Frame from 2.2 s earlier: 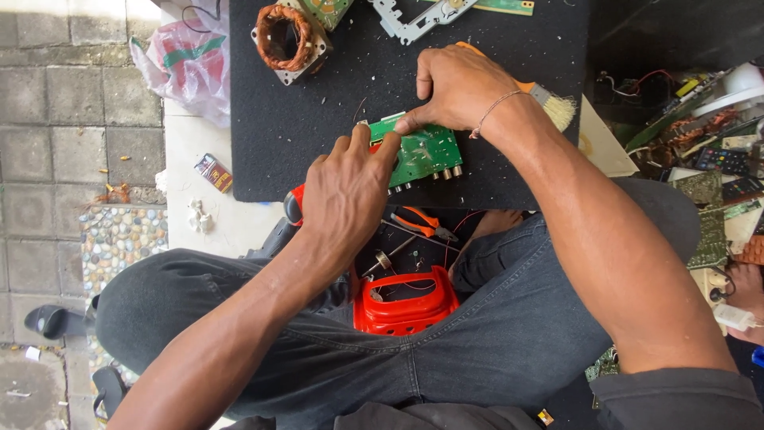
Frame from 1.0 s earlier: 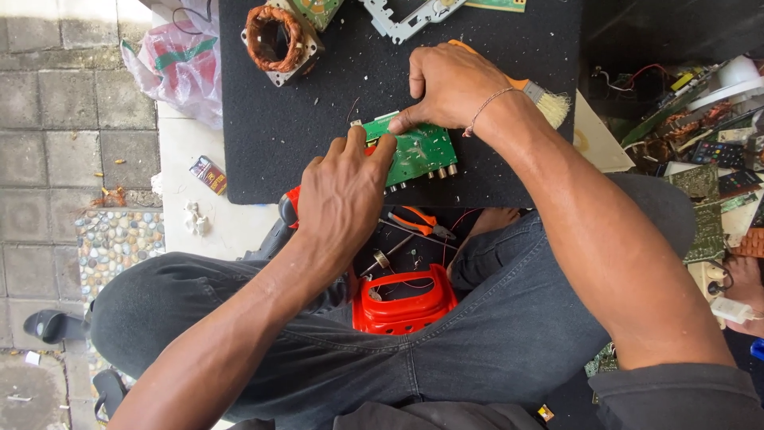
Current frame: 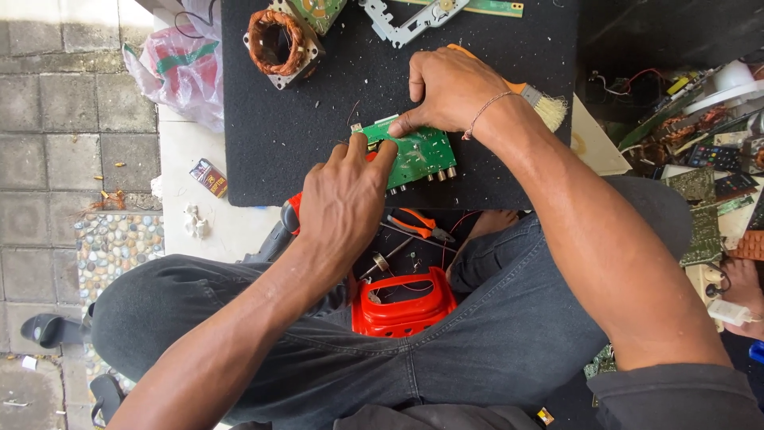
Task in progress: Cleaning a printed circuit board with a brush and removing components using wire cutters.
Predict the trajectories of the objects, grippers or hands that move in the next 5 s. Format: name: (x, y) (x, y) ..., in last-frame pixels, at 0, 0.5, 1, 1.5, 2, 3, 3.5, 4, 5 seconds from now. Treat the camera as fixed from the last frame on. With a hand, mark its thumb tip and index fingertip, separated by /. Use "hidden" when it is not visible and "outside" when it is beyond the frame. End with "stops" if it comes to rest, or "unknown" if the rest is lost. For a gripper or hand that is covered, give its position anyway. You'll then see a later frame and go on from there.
red utility knife: (297, 203) (291, 195) (254, 190) (253, 188) (271, 181) (248, 172) (295, 181) (291, 182) (285, 173)
orange-handled paintbrush: (518, 88) (518, 88) (518, 88) (518, 88) (504, 90) (418, 69) (454, 69) (455, 45) (455, 45)
left hand: (374, 166)/(378, 156) (375, 151)/(372, 144) (360, 122)/(341, 123) (364, 143)/(349, 136) (400, 142)/(372, 134) (339, 139)/(328, 133) (382, 141)/(367, 148) (366, 144)/(363, 153) (361, 143)/(363, 130)
right hand: (392, 138)/(420, 100) (389, 136)/(418, 100) (393, 154)/(413, 105) (415, 98)/(433, 82) (487, 112)/(494, 93) (410, 92)/(416, 75) (461, 45)/(477, 52) outside (410, 137)/(443, 86)

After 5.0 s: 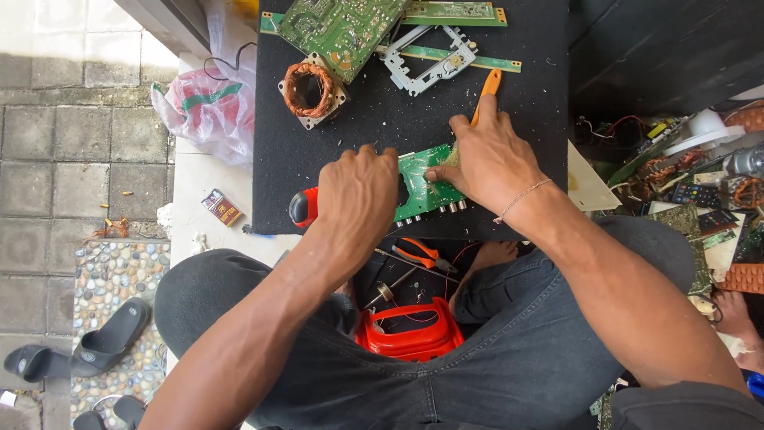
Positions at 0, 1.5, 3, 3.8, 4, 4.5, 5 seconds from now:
red utility knife: (312, 203) (323, 191) (331, 198) (324, 196) (328, 199) stops
left hand: (383, 177)/(384, 165) (393, 171)/(404, 167) (408, 174)/(415, 177) (414, 167)/(400, 179) (421, 178)/(407, 180) (410, 176)/(407, 180) (406, 179)/(411, 175)
right hand: (429, 173)/(458, 129) (430, 169)/(464, 126) (432, 170)/(464, 126) (425, 176)/(465, 103) stops

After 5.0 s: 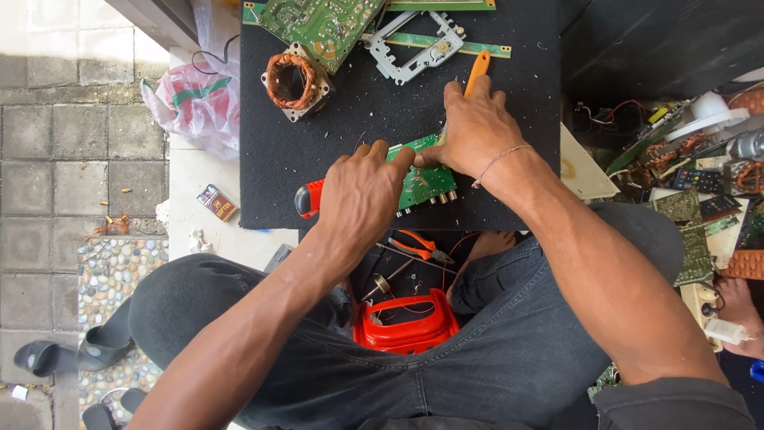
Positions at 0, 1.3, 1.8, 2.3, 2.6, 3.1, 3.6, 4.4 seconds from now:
red utility knife: (315, 196) (306, 198) (281, 195) (373, 128) (370, 127) (385, 135) (446, 129) (467, 139)
left hand: (393, 169)/(398, 166) (399, 166)/(387, 173) (374, 131)/(357, 137) (394, 114)/(393, 121) (395, 111)/(388, 119) (383, 87)/(387, 98) (286, 54)/(301, 109) (374, 130)/(370, 160)
right hand: (413, 162)/(453, 89) (412, 165)/(453, 98) (414, 144)/(452, 92) (405, 123)/(409, 115) (419, 100)/(425, 101) (411, 90)/(368, 136) (421, 102)/(435, 107) (431, 104)/(412, 105)

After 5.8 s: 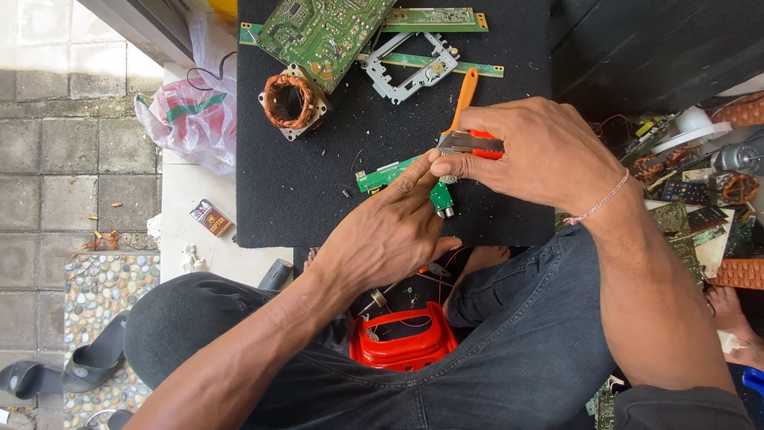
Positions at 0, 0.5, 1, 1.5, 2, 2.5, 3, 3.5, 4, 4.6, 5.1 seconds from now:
left hand: (466, 245)/(420, 222) (465, 246)/(422, 228) (457, 241)/(420, 229) (466, 236)/(419, 235) (481, 248)/(430, 260) (474, 232)/(424, 241) (469, 230)/(426, 230) (463, 229)/(422, 231) (452, 222)/(416, 225) (474, 234)/(430, 247) (461, 219)/(418, 224)
right hand: (436, 167)/(485, 154) (438, 172)/(484, 158) (439, 177)/(470, 164) (432, 175)/(487, 161) (429, 175)/(463, 156) (438, 182)/(473, 144) (435, 177)/(502, 155) (438, 177)/(494, 159) (431, 176)/(488, 163) (422, 180)/(478, 159) (429, 177)/(490, 152)

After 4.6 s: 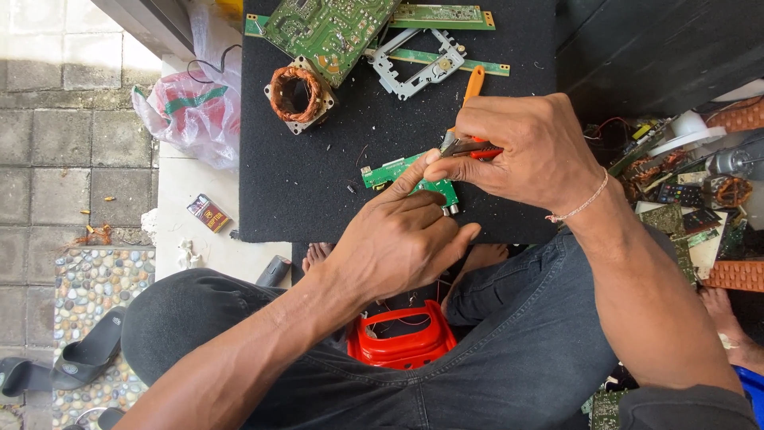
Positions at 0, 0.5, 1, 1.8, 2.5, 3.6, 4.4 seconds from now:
red utility knife: (479, 147) (483, 141) (483, 148) (485, 151) (469, 151) (510, 114) (454, 148)
left hand: (478, 228)/(433, 241) (464, 213)/(420, 219) (446, 210)/(422, 224) (468, 217)/(443, 244) (438, 165)/(431, 160) (394, 133)/(398, 132) (453, 177)/(444, 177)
right hand: (426, 173)/(483, 153) (434, 170)/(494, 147) (436, 175)/(485, 156) (430, 186)/(494, 159) (440, 132)/(484, 149) (441, 144)/(512, 116) (462, 98)/(461, 126)

